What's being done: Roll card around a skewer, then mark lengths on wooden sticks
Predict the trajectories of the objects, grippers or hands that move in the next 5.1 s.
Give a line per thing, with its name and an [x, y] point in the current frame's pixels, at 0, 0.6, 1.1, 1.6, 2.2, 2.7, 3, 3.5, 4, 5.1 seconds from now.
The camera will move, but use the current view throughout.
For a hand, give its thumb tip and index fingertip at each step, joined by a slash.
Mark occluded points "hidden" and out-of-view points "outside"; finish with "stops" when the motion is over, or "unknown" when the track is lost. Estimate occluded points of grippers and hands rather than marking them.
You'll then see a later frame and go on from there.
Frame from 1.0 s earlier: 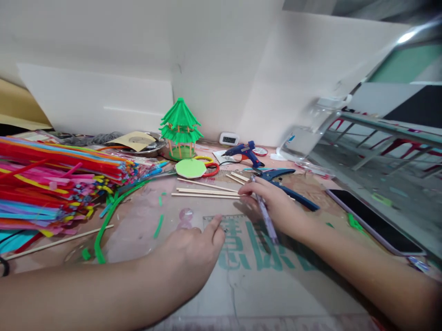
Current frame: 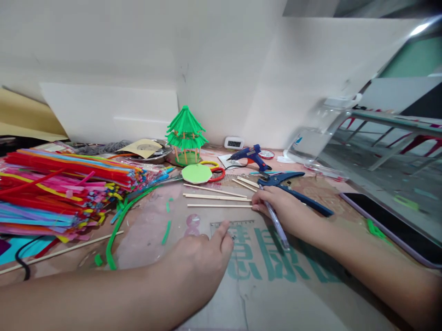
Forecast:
purple pen: [276, 223] [267, 222] [268, 228] [266, 232] stops
wooden stick: [222, 206] [232, 207] [240, 215] [238, 216] [237, 217] [237, 219] [236, 218] [239, 219] stops
right hand: [254, 204]/[254, 208] [247, 207]/[244, 209] [246, 213]/[241, 211] [242, 218]/[234, 217] [245, 219]/[237, 221] [245, 219]/[237, 221] [244, 220]/[237, 221] stops

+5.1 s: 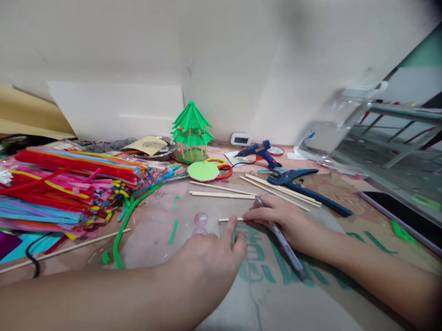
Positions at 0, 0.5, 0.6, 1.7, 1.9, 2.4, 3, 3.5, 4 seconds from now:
left hand: [219, 253]/[239, 234] [226, 258]/[240, 236] [227, 257]/[239, 236] [220, 257]/[239, 231] stops

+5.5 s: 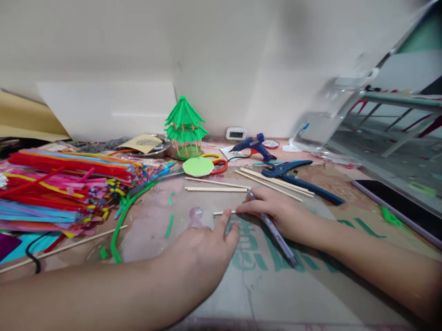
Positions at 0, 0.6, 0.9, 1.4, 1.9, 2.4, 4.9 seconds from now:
purple pen: [271, 228] [271, 227] [271, 226] [271, 227] [276, 223] [306, 202] [311, 203]
left hand: [212, 243]/[234, 226] [215, 247]/[235, 227] [220, 248]/[238, 227] [221, 244]/[232, 227] [222, 258]/[236, 229] [206, 259]/[235, 233] [198, 250]/[229, 226]
right hand: [246, 214]/[236, 214] [248, 215]/[236, 214] [248, 214]/[236, 214] [248, 215]/[236, 214] [251, 212]/[241, 206] [252, 200]/[262, 205] [254, 202]/[270, 208]

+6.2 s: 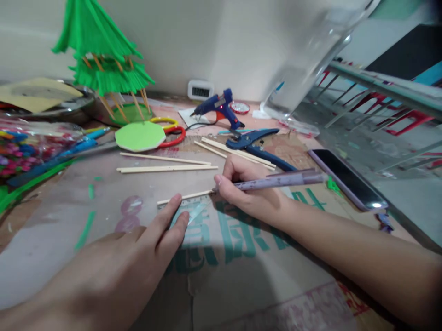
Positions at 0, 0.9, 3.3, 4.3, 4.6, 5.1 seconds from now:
purple pen: [273, 182] [86, 123] [279, 136] [199, 245] [200, 234] [217, 193]
wooden stick: [200, 194] [192, 195] [202, 170] [216, 165] [215, 162] [208, 160]
clear triangular ruler: [191, 211] [185, 209] [184, 219] stops
left hand: [139, 248]/[182, 214] [164, 231]/[185, 212] [174, 191]/[176, 183] [181, 191]/[187, 190] stops
right hand: [211, 182]/[229, 188] [101, 131]/[110, 134] [243, 147]/[224, 134] [211, 197]/[188, 188] [212, 197]/[195, 189] [206, 184]/[199, 175]

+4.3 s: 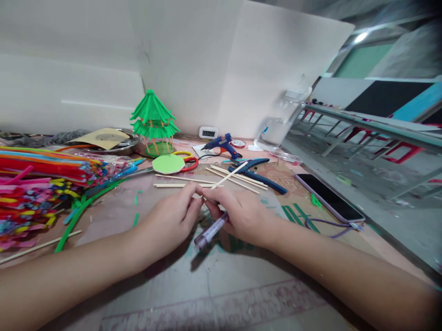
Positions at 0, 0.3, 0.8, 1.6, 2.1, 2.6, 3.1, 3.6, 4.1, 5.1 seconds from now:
purple pen: [213, 230] [213, 226] [223, 199] [223, 201] [245, 166] [179, 166] [139, 130] [234, 204] [235, 202] [228, 198]
wooden stick: [222, 180] [222, 179] [217, 178] [218, 185] [212, 188] [236, 206] [227, 201] [215, 194] [225, 194] [213, 198]
left hand: [201, 196]/[204, 198] [201, 195]/[202, 196] [199, 197]/[202, 197] [202, 199]/[206, 202] [202, 195]/[209, 188] [205, 204]/[205, 208] [201, 204]/[203, 209] [204, 198]/[203, 207] unknown
right hand: [220, 200]/[207, 193] [220, 201]/[210, 195] [216, 193]/[212, 187] [223, 198]/[216, 192] [234, 168]/[228, 158] [181, 166]/[179, 162] [139, 137]/[144, 143] [216, 190]/[215, 192] [219, 196]/[213, 197] [216, 198]/[213, 200]

